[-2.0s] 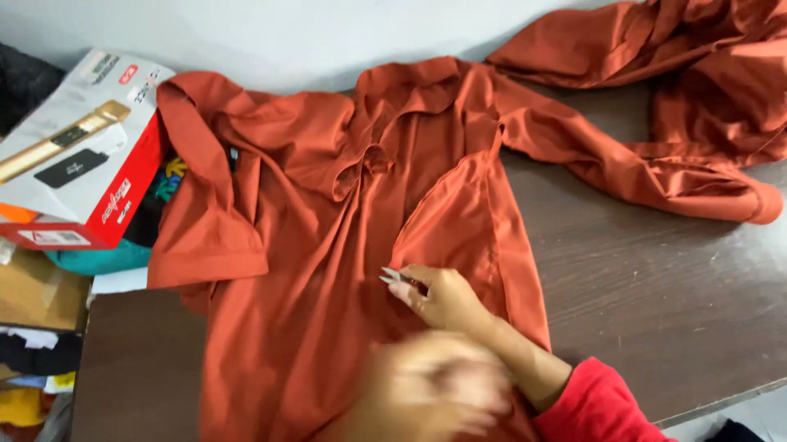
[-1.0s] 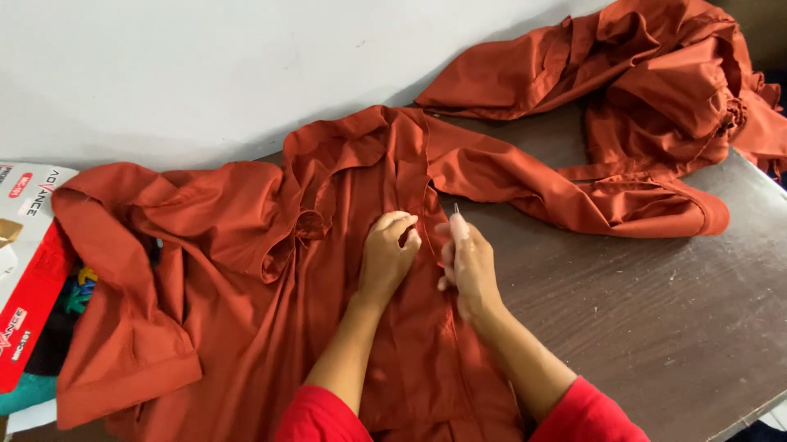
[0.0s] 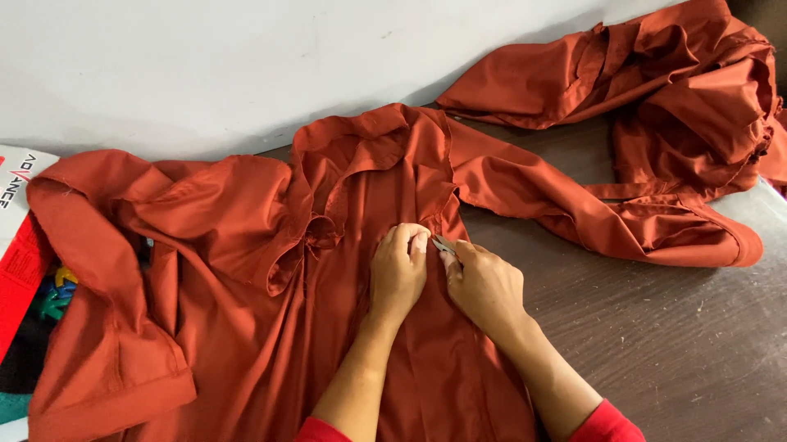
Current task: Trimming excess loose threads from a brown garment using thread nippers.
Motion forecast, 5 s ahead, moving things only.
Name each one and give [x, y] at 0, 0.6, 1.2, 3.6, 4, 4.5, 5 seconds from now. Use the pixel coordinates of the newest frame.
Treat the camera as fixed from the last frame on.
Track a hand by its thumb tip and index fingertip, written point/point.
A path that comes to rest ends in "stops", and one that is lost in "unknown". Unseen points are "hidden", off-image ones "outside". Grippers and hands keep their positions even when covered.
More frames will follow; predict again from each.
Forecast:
rust-brown long-sleeved shirt: [332, 307] [336, 306] [318, 364] [311, 395] [295, 379] [272, 372] [326, 320]
metal thread nippers: [445, 247] [494, 216] outside [557, 342] [499, 341] [467, 320] [470, 312]
left hand: [424, 233]/[425, 235] [370, 255]/[377, 252] outside outside outside outside outside
right hand: [452, 267]/[454, 253] [489, 222]/[482, 224] outside/[443, 416] [546, 340]/[538, 322] [487, 345]/[489, 319] [455, 325]/[462, 300] [457, 316]/[464, 301]

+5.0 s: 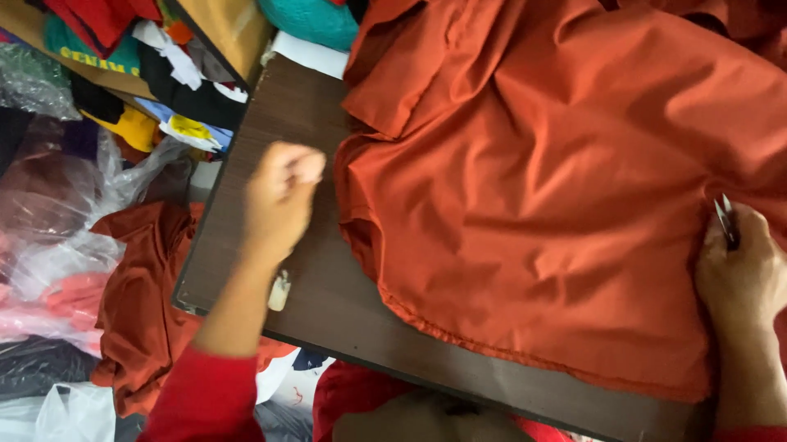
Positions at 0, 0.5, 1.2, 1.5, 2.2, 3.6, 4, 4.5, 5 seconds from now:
rust-brown long-sleeved shirt: [553, 147] [642, 175] [609, 157] [583, 155] [586, 155] [616, 144] [574, 138] [604, 137] [652, 145]
metal thread nippers: [727, 222] outside [612, 406] outside outside [734, 370] [741, 256] [702, 391] outside
left hand: [311, 174]/[316, 168] [407, 281]/[430, 237] [524, 263]/[550, 238] [578, 346]/[620, 316] [553, 319]/[596, 292] [535, 358]/[564, 344] [445, 334]/[474, 327] [474, 311]/[481, 306] [758, 78]/[741, 87]
right hand: [715, 217]/[723, 211] outside [605, 407]/[626, 389] outside outside [724, 375]/[723, 349] [729, 249]/[726, 267] [703, 410]/[712, 363] [773, 321]/[771, 333]

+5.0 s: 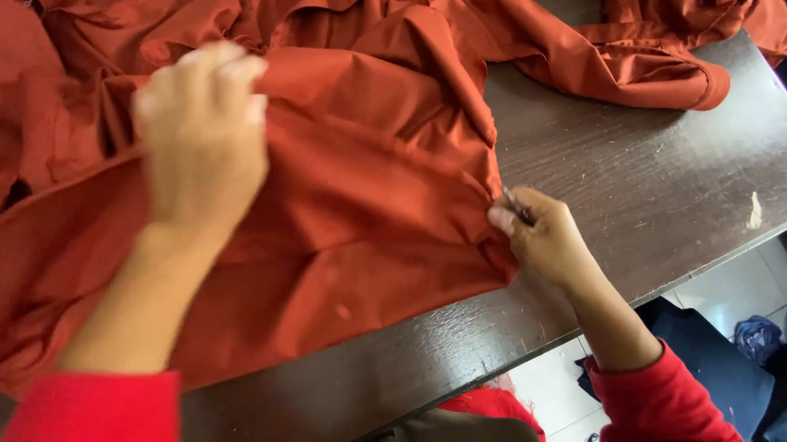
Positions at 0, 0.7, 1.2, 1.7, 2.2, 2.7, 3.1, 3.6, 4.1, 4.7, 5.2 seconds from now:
rust-brown long-sleeved shirt: [295, 160] [300, 155] [259, 164] [237, 178] [228, 178] [211, 184] [207, 192] [196, 195] [200, 196] [202, 187] [214, 184]
metal thread nippers: [518, 207] [551, 307] [529, 344] [465, 272] [461, 240] [387, 338] [407, 344] [410, 318] [397, 320] [413, 416] [421, 246]
left hand: [246, 103]/[264, 105] [477, 298]/[499, 271] [396, 294]/[408, 287] [393, 364]/[407, 343] [376, 292]/[372, 312] [332, 298]/[327, 312] [341, 301]/[335, 307] [338, 304]/[341, 303] [342, 305]/[343, 306] [345, 303]/[347, 300] [336, 327]/[305, 341]
right hand: [496, 216]/[500, 226] [522, 294]/[514, 291] [498, 351]/[496, 364] [435, 285]/[471, 292] [426, 244]/[439, 270] [371, 326]/[361, 311] [388, 344]/[380, 352] [397, 329]/[407, 308] [386, 327]/[391, 309] [369, 398]/[388, 411] [388, 260]/[425, 277]

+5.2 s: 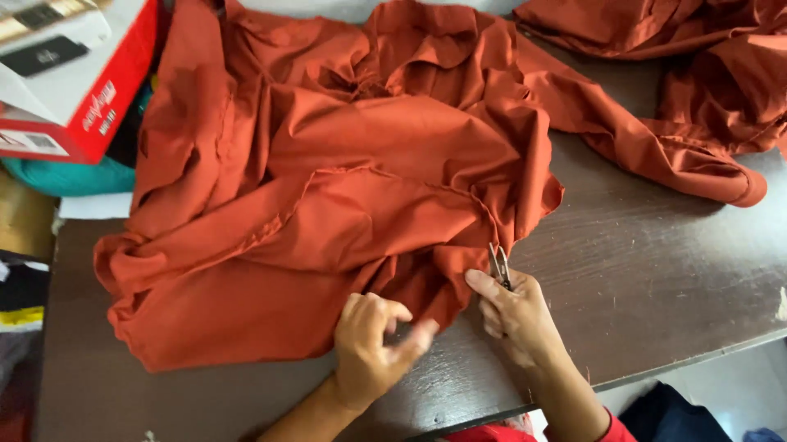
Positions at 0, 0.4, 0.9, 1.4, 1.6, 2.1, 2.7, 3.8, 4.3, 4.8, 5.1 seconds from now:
rust-brown long-sleeved shirt: [344, 178] [343, 168] [348, 155] [341, 150] [340, 153] [336, 153] [332, 153] [327, 159] [355, 158] [346, 164] [350, 168]
metal thread nippers: [500, 266] [443, 222] [450, 218] [453, 262] [450, 307] [443, 265] [441, 270] [525, 264] [429, 296] [589, 335] [460, 286]
left hand: [430, 316]/[402, 323] [404, 278]/[403, 254] [416, 274]/[405, 247] [408, 267]/[418, 245] [406, 266]/[412, 245] [404, 267]/[405, 245] [404, 267]/[403, 244] [406, 273]/[410, 248] [409, 274]/[412, 249] [418, 285]/[428, 261] [339, 308]/[354, 292]
right hand: [467, 273]/[500, 294] [421, 231]/[430, 259] [430, 226]/[425, 249] [429, 265]/[430, 266] [448, 311]/[433, 317] [436, 276]/[446, 253] [435, 280]/[445, 260] [499, 277]/[507, 287] [442, 310]/[437, 287] [555, 336]/[547, 338] [442, 293]/[476, 278]

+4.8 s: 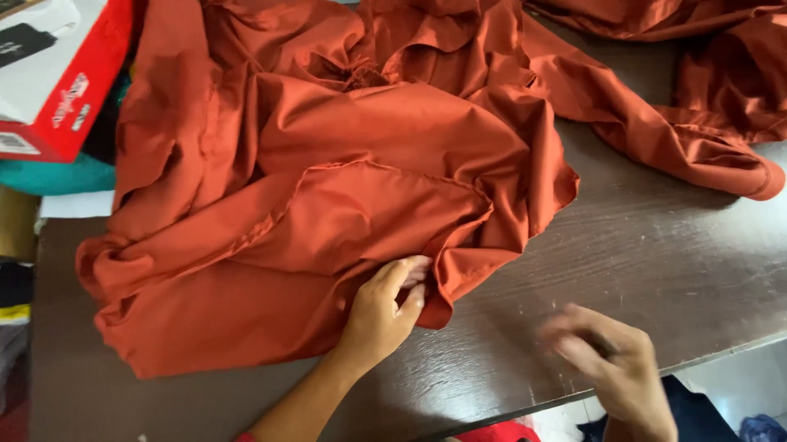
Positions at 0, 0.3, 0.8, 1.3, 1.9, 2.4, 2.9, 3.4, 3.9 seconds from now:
rust-brown long-sleeved shirt: [338, 166] [344, 166] [338, 187] [364, 175] [365, 199] [360, 213] [363, 218] [373, 210] [383, 205]
metal thread nippers: [595, 343] [461, 286] hidden hidden [537, 329] [467, 388] [508, 407] [550, 427] [563, 324]
left hand: [417, 288]/[427, 263] [333, 318]/[348, 301] [95, 295]/[80, 277] [50, 294]/[70, 266] [310, 385]/[310, 360] [357, 405]/[358, 378] [363, 403]/[361, 375] [364, 404]/[363, 377] [302, 398]/[299, 374]
right hand: [559, 342]/[550, 344] [442, 293]/[478, 277] unknown

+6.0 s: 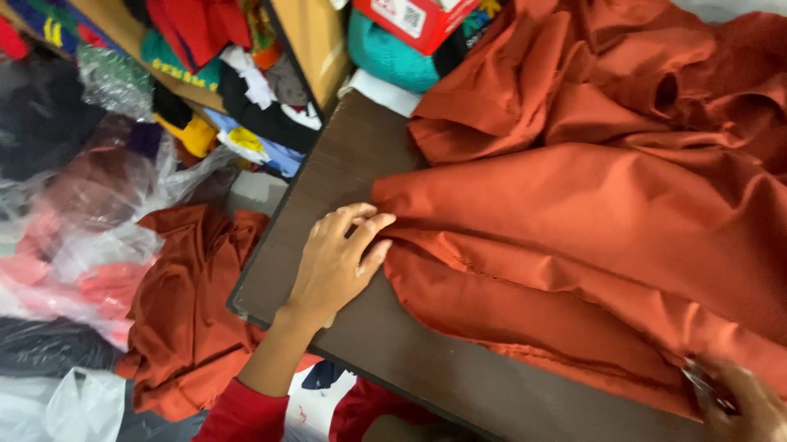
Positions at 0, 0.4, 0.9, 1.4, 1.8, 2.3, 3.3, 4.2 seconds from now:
rust-brown long-sleeved shirt: [590, 196] [649, 217] [574, 196] [627, 222] [650, 218] [654, 235] [632, 205] [624, 225]
metal thread nippers: hidden [711, 407] outside outside outside outside [763, 419] [689, 439]
left hand: [385, 242]/[389, 218] [376, 239]/[389, 225] [353, 223]/[365, 204] [339, 217]/[350, 212] [401, 224]/[391, 229] [414, 271]/[420, 262] [397, 274]/[398, 237] [438, 308]/[447, 304]

